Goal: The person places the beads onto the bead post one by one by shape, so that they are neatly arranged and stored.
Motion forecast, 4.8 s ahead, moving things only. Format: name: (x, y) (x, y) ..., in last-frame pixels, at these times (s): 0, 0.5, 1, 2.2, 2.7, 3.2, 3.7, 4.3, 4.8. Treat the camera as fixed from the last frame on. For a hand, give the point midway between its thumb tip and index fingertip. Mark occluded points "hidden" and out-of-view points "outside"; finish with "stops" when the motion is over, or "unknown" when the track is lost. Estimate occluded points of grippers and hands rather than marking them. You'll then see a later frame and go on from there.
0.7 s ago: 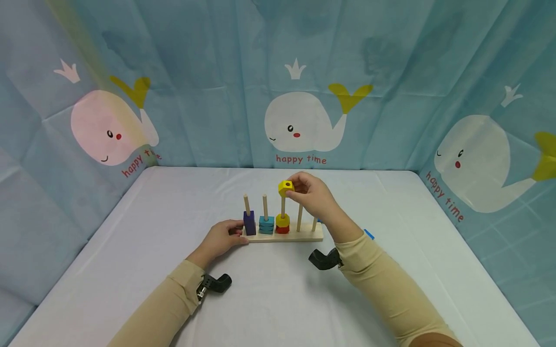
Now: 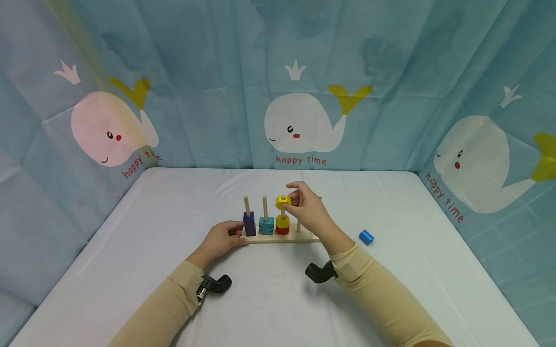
blue cylindrical bead: (366, 237) (366, 237) (366, 237) (366, 237) (366, 237) (366, 236) (350, 208) (318, 184) (305, 191)
right hand: (278, 198) (280, 211) (282, 211) (351, 219) (362, 231) (359, 235) (341, 210) (311, 186) (296, 194)

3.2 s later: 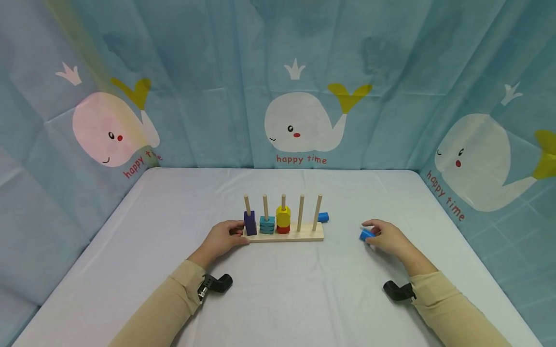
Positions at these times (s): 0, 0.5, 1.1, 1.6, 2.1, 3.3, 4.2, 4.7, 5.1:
blue cylindrical bead: (367, 235) (350, 207) (318, 183) (305, 190) (302, 200) (299, 226) stops
right hand: (360, 234) (342, 209) (311, 185) (296, 193) (296, 202) (301, 220) (313, 214) (318, 219) (321, 209)

